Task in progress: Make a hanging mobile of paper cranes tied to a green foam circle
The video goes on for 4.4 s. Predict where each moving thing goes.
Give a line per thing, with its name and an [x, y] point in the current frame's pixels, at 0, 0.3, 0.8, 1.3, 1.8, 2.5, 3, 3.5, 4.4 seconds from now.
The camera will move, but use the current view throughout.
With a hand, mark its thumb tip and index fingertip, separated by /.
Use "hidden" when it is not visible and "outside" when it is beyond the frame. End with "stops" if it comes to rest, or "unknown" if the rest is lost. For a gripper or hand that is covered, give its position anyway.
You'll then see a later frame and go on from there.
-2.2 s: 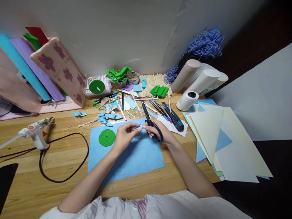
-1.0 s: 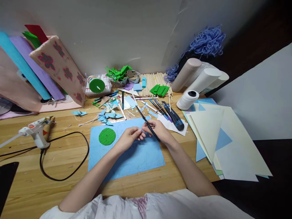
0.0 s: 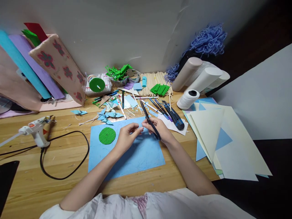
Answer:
black scissors: [149, 120] [149, 121] [147, 122] [147, 124] [146, 123] [145, 124] [146, 123] [145, 124] [140, 131]
small folded light blue paper: [142, 128] [143, 128] [142, 128] [140, 129] [139, 130] [141, 131] [141, 130] [140, 129] [136, 136]
left hand: [143, 129]/[143, 130] [145, 128]/[146, 130] [144, 129]/[143, 128] [139, 124]/[142, 124] [142, 131]/[144, 125] [143, 131]/[143, 124] [143, 128]/[142, 124] [139, 129]/[139, 123] [137, 133]/[142, 133]
right hand: [142, 125]/[142, 125] [141, 124]/[142, 124] [141, 126]/[143, 126] [141, 128]/[143, 129] [141, 132]/[140, 128] [142, 135]/[141, 130] [142, 132]/[141, 127] [139, 131]/[140, 130] [142, 134]/[140, 134]

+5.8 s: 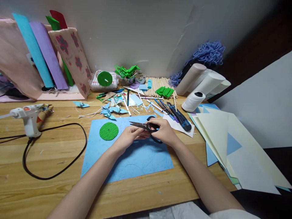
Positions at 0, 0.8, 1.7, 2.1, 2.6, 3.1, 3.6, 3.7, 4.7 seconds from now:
black scissors: [147, 127] [154, 116] [163, 121] stops
small folded light blue paper: hidden [141, 131] [142, 130] [136, 133] [114, 155] [112, 159] [129, 135] [135, 127] [133, 130]
left hand: [146, 129]/[151, 133] [146, 127]/[141, 131] [143, 130]/[143, 132] [136, 136]/[138, 137] outside outside [118, 137]/[121, 130] [133, 130]/[135, 128] [133, 135]/[135, 125]
right hand: [151, 132]/[145, 130] [151, 123]/[151, 121] [145, 127]/[143, 126] [139, 131]/[139, 132] [114, 156]/[118, 155] [113, 160]/[117, 159] [130, 135]/[132, 133] [134, 129]/[135, 128] [134, 133]/[133, 132]

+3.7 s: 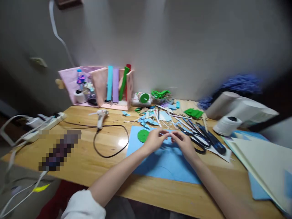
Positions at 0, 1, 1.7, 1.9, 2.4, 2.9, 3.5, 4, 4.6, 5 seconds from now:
small folded light blue paper: [170, 133] [169, 134] [167, 138] [167, 139] [164, 138] stops
left hand: [170, 134]/[169, 134] [170, 137]/[170, 131] [169, 138]/[169, 139] [171, 139]/[168, 142] [167, 140]/[167, 138] [163, 137]/[165, 138] [162, 135]/[164, 137] [158, 132]/[164, 134] [160, 133]/[166, 134] [160, 134]/[166, 134]
right hand: [170, 134]/[169, 135] [170, 137]/[169, 136] [184, 134]/[183, 134] [182, 140]/[180, 138] [180, 140]/[179, 141] [179, 139]/[178, 139] [169, 137]/[169, 137] [165, 139]/[165, 139] [165, 140]/[165, 139] [165, 141]/[166, 141]

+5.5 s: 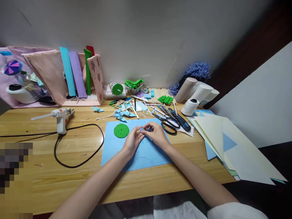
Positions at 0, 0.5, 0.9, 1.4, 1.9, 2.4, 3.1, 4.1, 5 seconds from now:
small folded light blue paper: [142, 130] [144, 129] [144, 129] [143, 131] [147, 129] [146, 132] [145, 131] [140, 134] [137, 133]
left hand: [138, 126]/[143, 126] [144, 129]/[145, 125] [147, 131]/[147, 126] [147, 132]/[148, 127] [150, 132]/[151, 128] [147, 129]/[149, 134] [145, 130]/[146, 136] [132, 122]/[145, 125] [125, 123]/[134, 120]
right hand: [142, 130]/[144, 129] [144, 131]/[143, 132] [144, 131]/[142, 132] [143, 132]/[144, 134] [147, 131]/[150, 128] [145, 134]/[147, 126] [145, 134]/[142, 130] [143, 133]/[140, 133] [138, 135]/[136, 135]

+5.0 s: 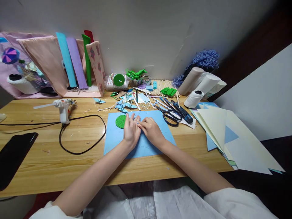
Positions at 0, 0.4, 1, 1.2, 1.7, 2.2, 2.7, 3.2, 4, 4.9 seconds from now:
small folded light blue paper: [138, 123] [142, 120] [144, 119] [142, 120] [145, 120] [144, 120] [144, 121] [113, 137] [82, 159] [82, 159]
black smartphone: [15, 158] [15, 158] [15, 158] [15, 158] [15, 158] [15, 158] [15, 158] outside outside outside
left hand: [126, 114]/[135, 112] [134, 113]/[141, 111] [144, 117]/[148, 120] [143, 118]/[146, 121] [146, 118]/[148, 120] [146, 118]/[149, 123] [147, 120]/[149, 126] [21, 159]/outside [2, 176]/outside [9, 167]/outside
right hand: [139, 125]/[137, 126] [144, 119]/[142, 122] [146, 118]/[142, 118] [145, 120]/[141, 118] [146, 120]/[140, 117] [145, 122]/[141, 120] [145, 122]/[140, 122] [117, 140]/[113, 137] [83, 160]/[80, 161] [83, 160]/[82, 163]

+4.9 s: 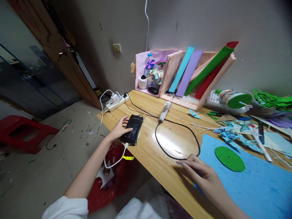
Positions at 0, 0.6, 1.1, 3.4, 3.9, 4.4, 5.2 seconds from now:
small folded light blue paper: [180, 162] [180, 162] [180, 163] hidden hidden outside [288, 173]
black smartphone: [132, 130] [132, 129] [132, 129] [136, 124] [132, 128] stops
left hand: [133, 128]/[129, 116] [132, 133]/[128, 116] [131, 127]/[128, 116] [145, 137]/[137, 116] [209, 157]/[216, 144] [213, 153]/[219, 152] outside

